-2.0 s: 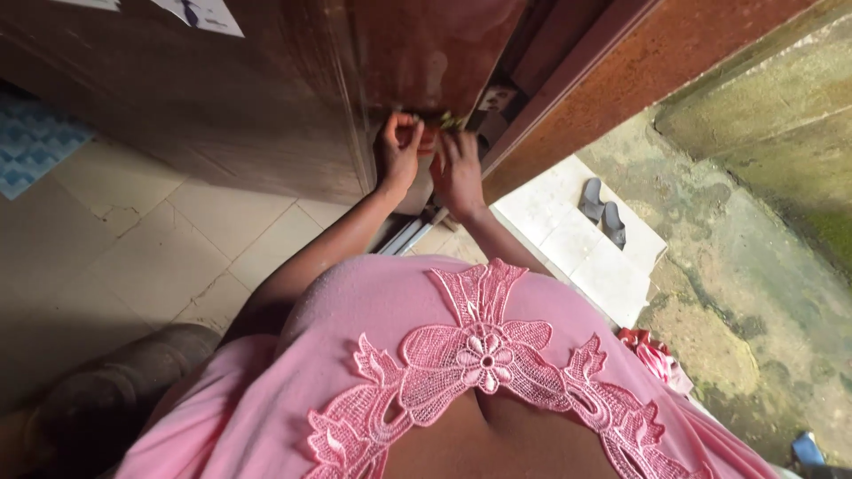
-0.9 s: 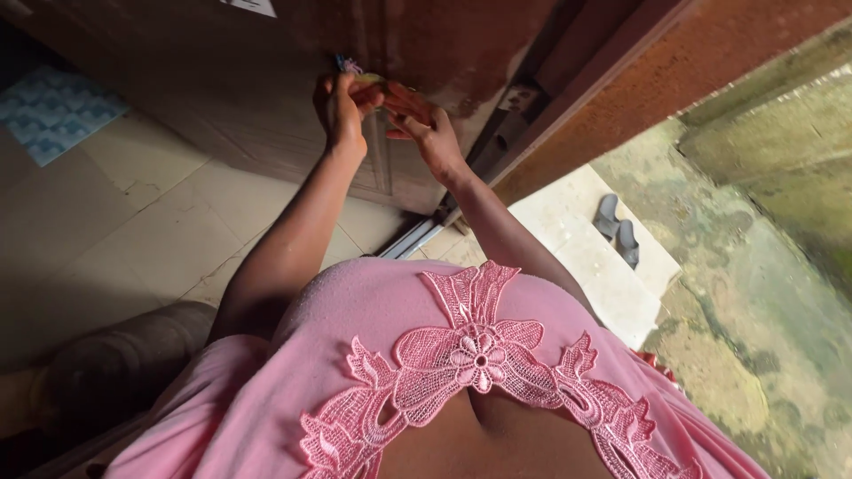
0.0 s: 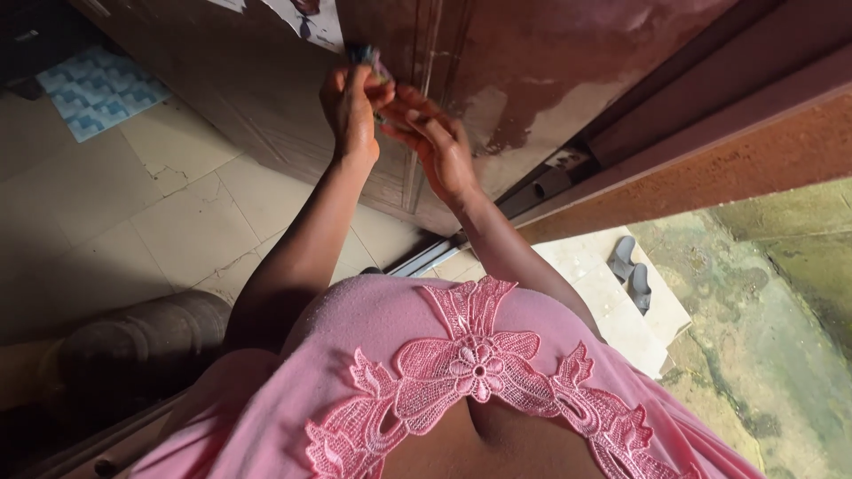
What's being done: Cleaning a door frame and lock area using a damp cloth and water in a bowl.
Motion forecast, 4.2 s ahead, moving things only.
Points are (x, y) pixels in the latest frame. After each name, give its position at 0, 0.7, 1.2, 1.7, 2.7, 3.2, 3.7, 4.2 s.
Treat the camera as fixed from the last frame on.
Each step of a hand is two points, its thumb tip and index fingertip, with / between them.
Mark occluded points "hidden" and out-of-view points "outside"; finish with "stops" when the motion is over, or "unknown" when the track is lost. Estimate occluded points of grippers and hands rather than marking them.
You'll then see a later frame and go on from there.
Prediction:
yellow-green and blue cleaning cloth: (374, 69) outside outside outside outside outside outside outside
left hand: (363, 64)/(367, 68) outside outside outside outside outside outside outside
right hand: (416, 113)/(398, 92) (385, 56)/outside (403, 44)/outside outside outside outside outside outside

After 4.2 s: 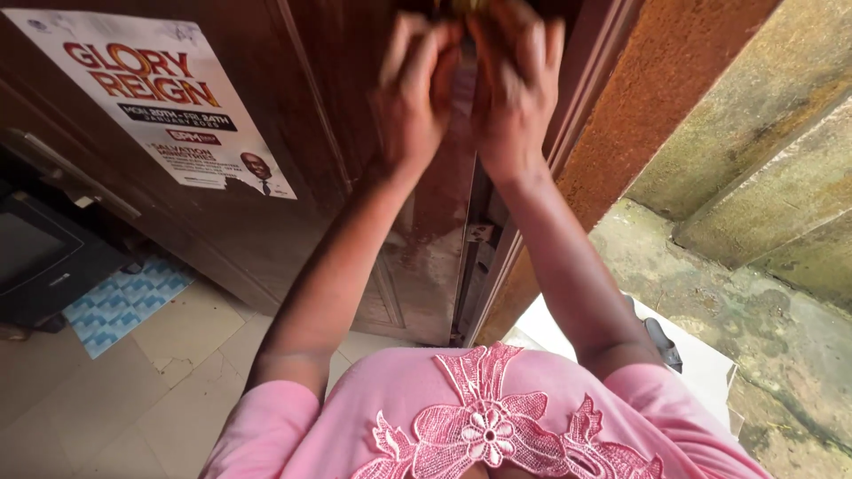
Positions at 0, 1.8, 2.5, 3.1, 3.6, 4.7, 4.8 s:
yellow-green and blue cleaning cloth: (462, 7) hidden hidden hidden (508, 204) (517, 216) (514, 236)
left hand: (451, 64)/(444, 24) (527, 71)/(525, 72) unknown
right hand: (470, 61)/(472, 16) (589, 58)/(582, 28) unknown

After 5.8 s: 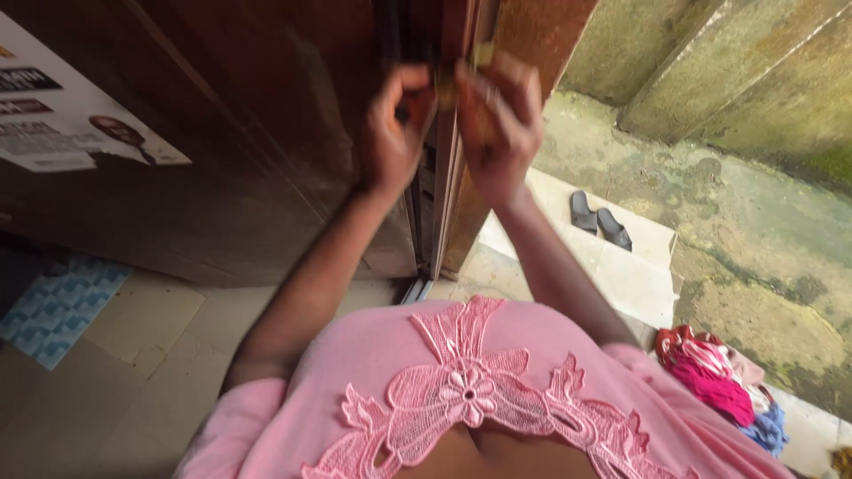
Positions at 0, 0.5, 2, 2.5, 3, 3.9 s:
yellow-green and blue cleaning cloth: (459, 73) hidden hidden outside outside (475, 41)
left hand: (434, 99)/(426, 75) (437, 40)/outside outside (428, 36)/outside outside (436, 78)/(429, 57)
right hand: (461, 94)/(464, 65) outside outside (453, 35)/outside outside (457, 79)/(460, 56)

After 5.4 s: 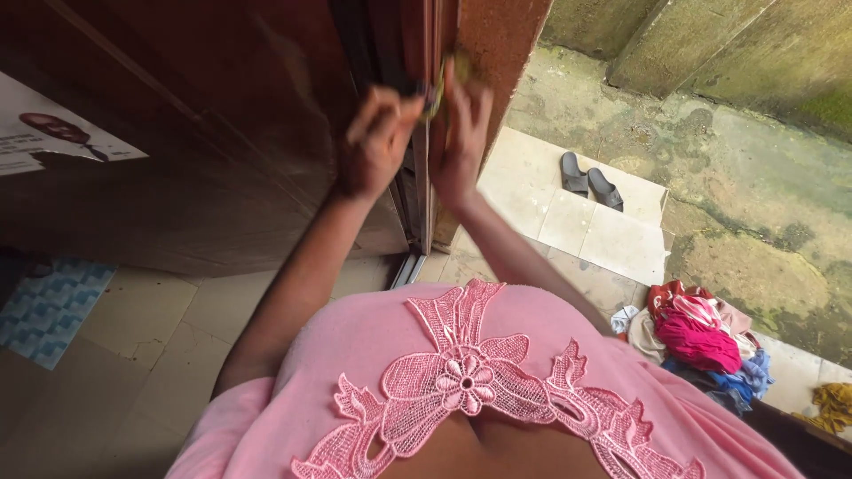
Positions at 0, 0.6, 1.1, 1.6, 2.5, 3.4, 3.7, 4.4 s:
yellow-green and blue cleaning cloth: (438, 93) (429, 95) (428, 174) (425, 116) (423, 106) (418, 177) (411, 172) hidden
left hand: (414, 109)/(417, 102) (418, 106)/(393, 74) (416, 174)/(413, 169) (408, 121)/(403, 103) (391, 117)/(387, 108) (408, 179)/(400, 168) (393, 169)/(390, 163) (394, 175)/(397, 170)
right hand: (436, 110)/(452, 68) (434, 113)/(445, 97) (435, 179)/(437, 170) (434, 134)/(435, 118) (450, 114)/(463, 83) (422, 188)/(432, 182) (411, 182)/(425, 181) (401, 188)/(399, 183)

